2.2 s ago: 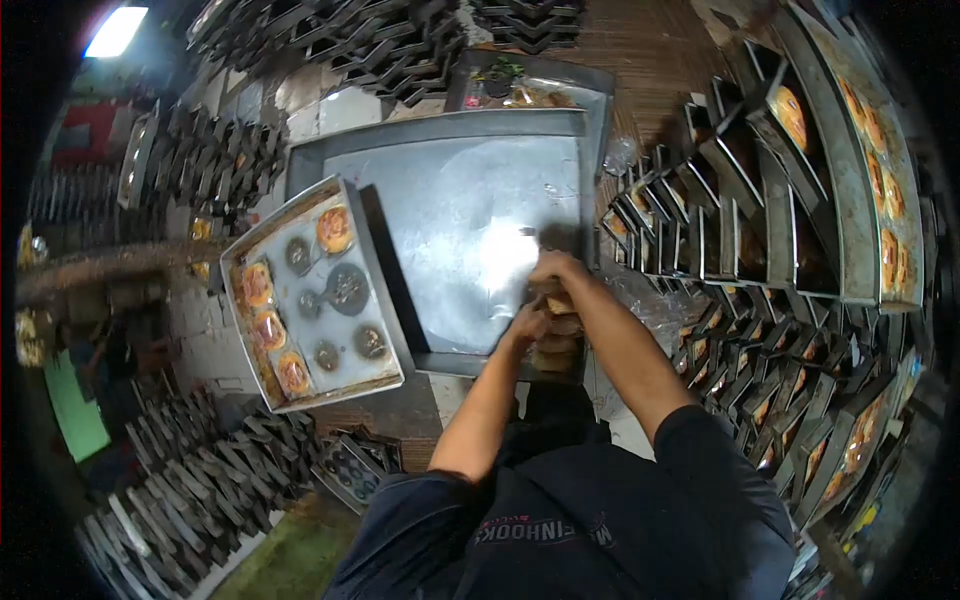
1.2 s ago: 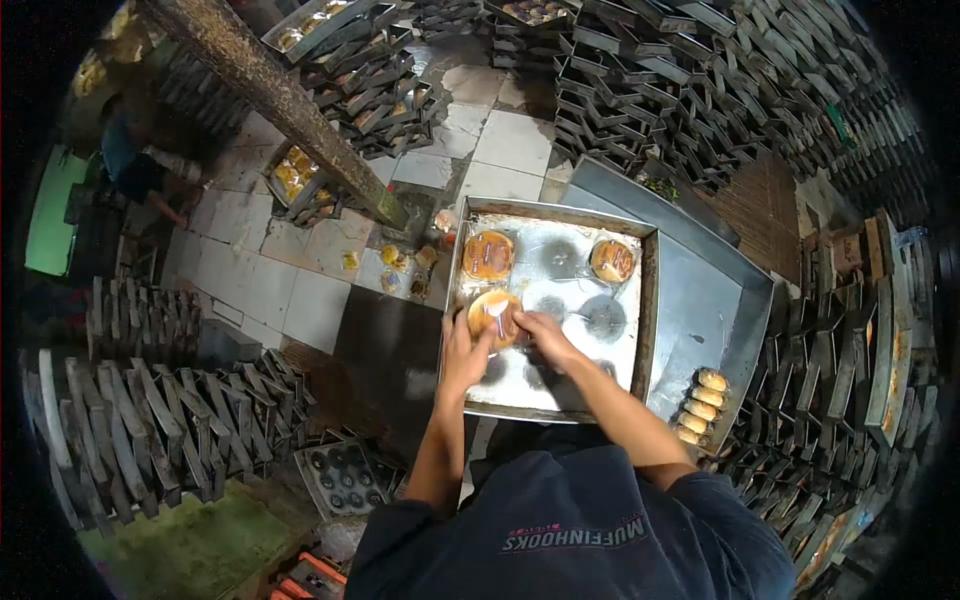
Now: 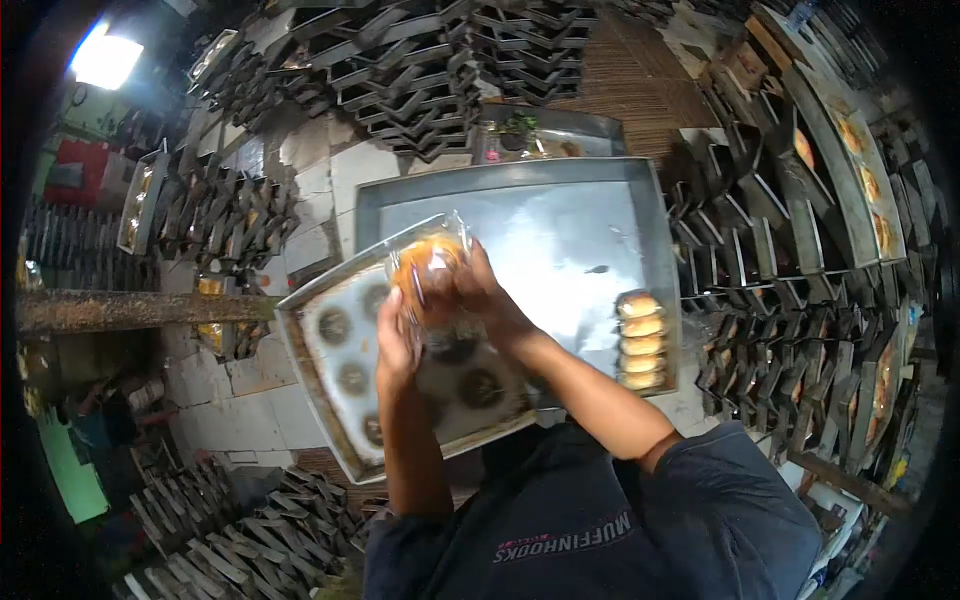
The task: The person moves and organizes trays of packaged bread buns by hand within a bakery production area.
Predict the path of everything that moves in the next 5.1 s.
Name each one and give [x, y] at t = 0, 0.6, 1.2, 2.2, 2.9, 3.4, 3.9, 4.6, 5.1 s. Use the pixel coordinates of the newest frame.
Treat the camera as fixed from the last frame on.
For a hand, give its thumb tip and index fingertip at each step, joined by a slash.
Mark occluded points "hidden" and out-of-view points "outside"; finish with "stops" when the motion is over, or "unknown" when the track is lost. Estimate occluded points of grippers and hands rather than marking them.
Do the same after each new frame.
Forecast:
square metal baking tray with dark round marks: [408, 352] [408, 352] [408, 352] [347, 398] [336, 388] hidden hidden hidden hidden
metal tray of wrapped buns with brown topping: [843, 150] [843, 150] [843, 150] [843, 150] [843, 150] [843, 150] [848, 281] [892, 484] [918, 414]
stack of four wrapped buns: [430, 274] [634, 258] [636, 259] [622, 260] stops
left hand: [400, 282]/[428, 260] [621, 235]/[635, 251] [590, 333]/[562, 320] [386, 420]/[391, 420] [364, 414]/[366, 414] [338, 370]/[325, 371] [789, 309]/[783, 285] [827, 327]/[827, 309] [867, 271]/[855, 242]
right hand: [461, 273]/[472, 240] [645, 260]/[659, 231] [619, 278]/[627, 238] [402, 423]/[396, 394] [367, 430]/[369, 395] [887, 279]/[906, 287] [834, 425]/[839, 409] [841, 543]/[844, 536] [897, 466]/[899, 457]

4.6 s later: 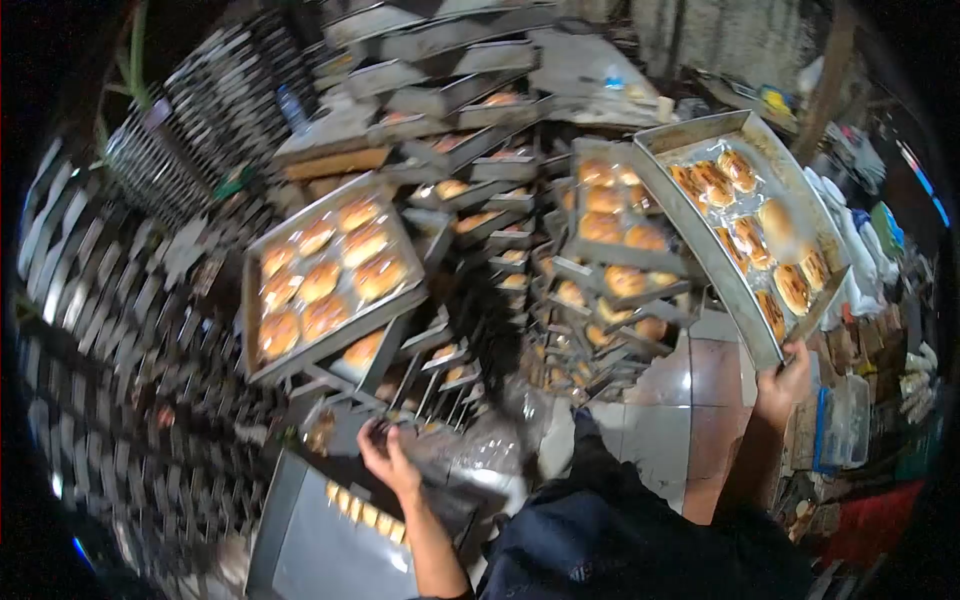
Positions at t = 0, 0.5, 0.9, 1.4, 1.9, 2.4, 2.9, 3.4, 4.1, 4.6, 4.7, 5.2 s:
metal tray of wrapped buns with brown topping: [742, 232] [684, 126] [618, 103] [583, 96] [565, 89] hidden hidden hidden hidden hidden hidden hidden
square metal bun tray with nine dark marks: [330, 274] [330, 274] [328, 264] [319, 273] [305, 344] outside outside outside stops
stack of four wrapped buns: hidden hidden hidden hidden hidden outside outside outside outside outside outside [286, 513]
left hand: [392, 428]/[377, 420] [391, 301]/[352, 320] [374, 316]/[339, 340] [379, 314]/[378, 320] [315, 484]/[317, 490] outside outside outside outside outside outside [288, 521]/[291, 506]
right hand: [790, 342]/[786, 326] [743, 168]/[733, 163] [643, 115]/[642, 120] [590, 116]/[588, 124] [613, 102]/[596, 98] [411, 586]/[404, 585] [354, 585]/[349, 583] outside outside outside outside [294, 495]/[303, 481]

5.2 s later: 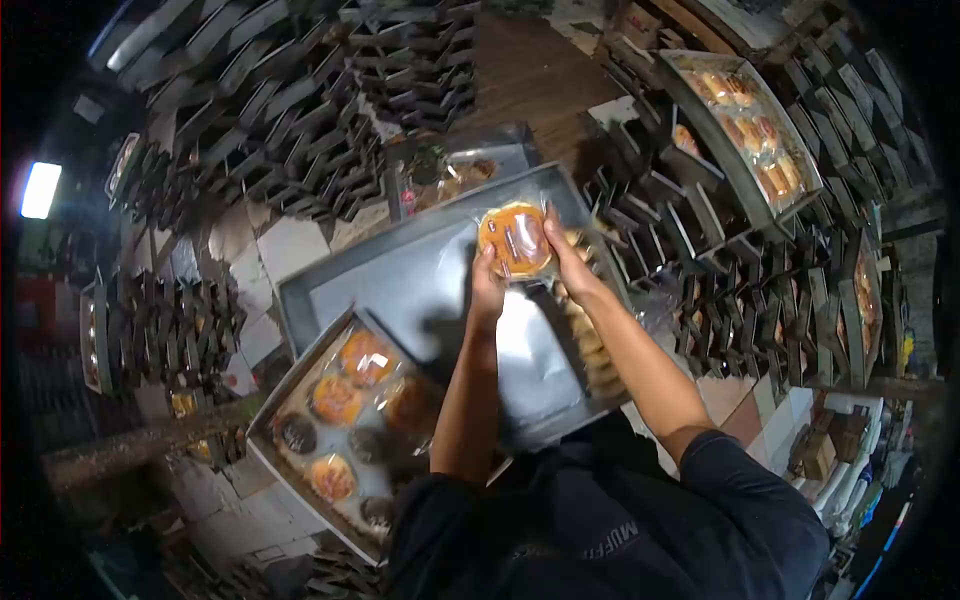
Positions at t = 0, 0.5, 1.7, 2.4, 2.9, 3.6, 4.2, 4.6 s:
stack of four wrapped buns: [516, 240] [546, 199] [529, 216] stops
stack of five wrapped buns: hidden hidden [449, 444] [366, 432] [293, 413] [327, 508] [543, 386] [558, 380]
left hand: [488, 248]/[507, 233] [513, 188]/[528, 210] [446, 478]/[413, 472] [331, 459]/[332, 436] [274, 438]/[270, 426] [309, 531]/[321, 505] [531, 345]/[557, 357] [543, 333]/[560, 346]
right hand: [548, 228]/[540, 217] [547, 244]/[547, 205] [365, 421]/[374, 376] [353, 434]/[358, 417] [279, 406]/[297, 386] [328, 530]/[335, 471] [555, 339]/[528, 367] [563, 388]/[545, 355]

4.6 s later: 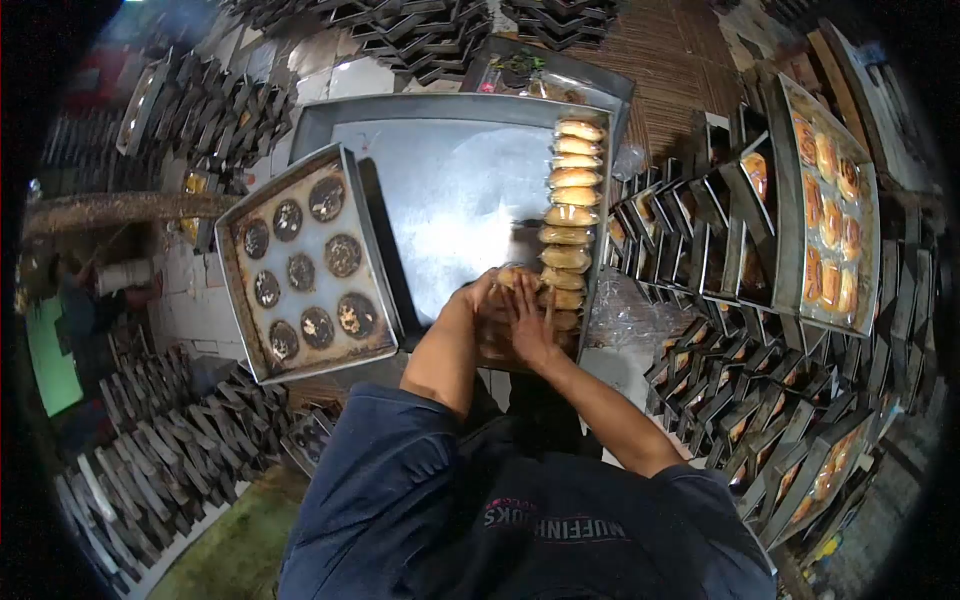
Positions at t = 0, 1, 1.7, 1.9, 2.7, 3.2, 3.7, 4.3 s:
square metal bun tray with nine dark marks: [305, 267] [286, 291] [336, 298] [324, 294] [311, 299] stops
square metal bun tray with pale base: [826, 210] hidden hidden hidden [830, 245] [500, 257] [271, 281] [288, 273]
stack of five wrapped buns: hidden hidden hidden hidden hidden [480, 364] [320, 326] [281, 336]
stack of three wrapped buns: hidden hidden hidden hidden hidden [520, 129] [217, 259] [238, 246]
single wrapped round bun: hidden hidden hidden hidden hidden [572, 202] [250, 226] [266, 226]
left hand: [517, 263]/[528, 285] [276, 336]/[281, 339] [327, 347]/[332, 351] [312, 335]/[316, 339] [456, 307]/[450, 286] [399, 359]/[405, 356] [222, 341]/[229, 337] [236, 341]/[231, 329]
right hand: [505, 324]/[506, 284] [276, 326]/[283, 299] [325, 331]/[317, 299] [291, 328]/[298, 298] [782, 327]/[775, 324] [623, 415]/[631, 386] [329, 273]/[340, 258] [290, 345]/[289, 322]

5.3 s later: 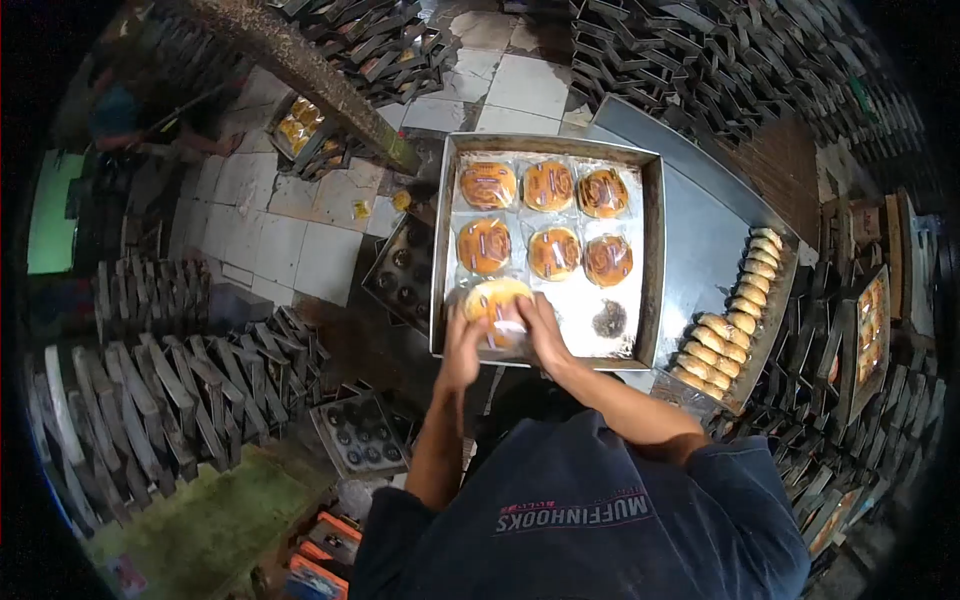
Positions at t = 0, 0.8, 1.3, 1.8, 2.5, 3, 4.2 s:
stack of five wrapped buns: [498, 312] [558, 254] [566, 300] [705, 283] [733, 284] stops
stack of three wrapped buns: [487, 184] [487, 184] [487, 184] [487, 184] [487, 184] [508, 255] [608, 269]
left hand: [482, 317]/[479, 293] [522, 248]/[535, 232] [540, 292]/[570, 281] [747, 253]/[755, 267] [684, 224]/[680, 204] [531, 269]/[485, 232] [611, 267]/[593, 253]
right hand: [523, 297]/[518, 304] [591, 246]/[596, 239] [672, 299]/[674, 247] [746, 261]/[722, 263] [743, 284]/[758, 265] [587, 203]/[630, 163] [637, 272]/[617, 277]

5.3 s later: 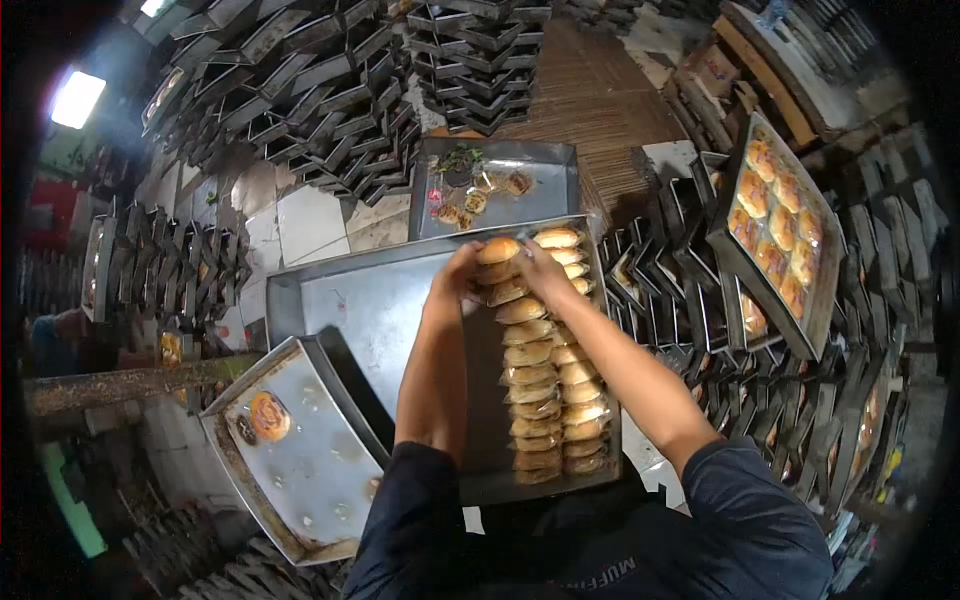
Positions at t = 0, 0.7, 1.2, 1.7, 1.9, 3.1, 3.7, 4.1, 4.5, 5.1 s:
square metal bun tray with pale base: [297, 450] [297, 450] [297, 450] [297, 450] [297, 450] [272, 482] [331, 450] [320, 458] stops
single wrapped round bun: [267, 415] [267, 415] [267, 415] [265, 436] [362, 454] [486, 478] stops
left hand: [481, 241]/[498, 248] [476, 287]/[478, 298] [385, 497]/[351, 469] [294, 589]/[290, 585] [363, 570]/[366, 566] [296, 507]/[301, 504] [370, 466]/[378, 467] [324, 496]/[325, 500] [283, 546]/[271, 542] [664, 515]/[667, 505]
right hand: [514, 259]/[523, 243] [517, 297]/[521, 252] [512, 382]/[522, 334] [277, 458]/[230, 420] [365, 493]/[328, 449] [313, 523]/[305, 496] [335, 505]/[321, 484] [317, 531]/[305, 504] [765, 430]/[805, 415] [792, 328]/[815, 311]

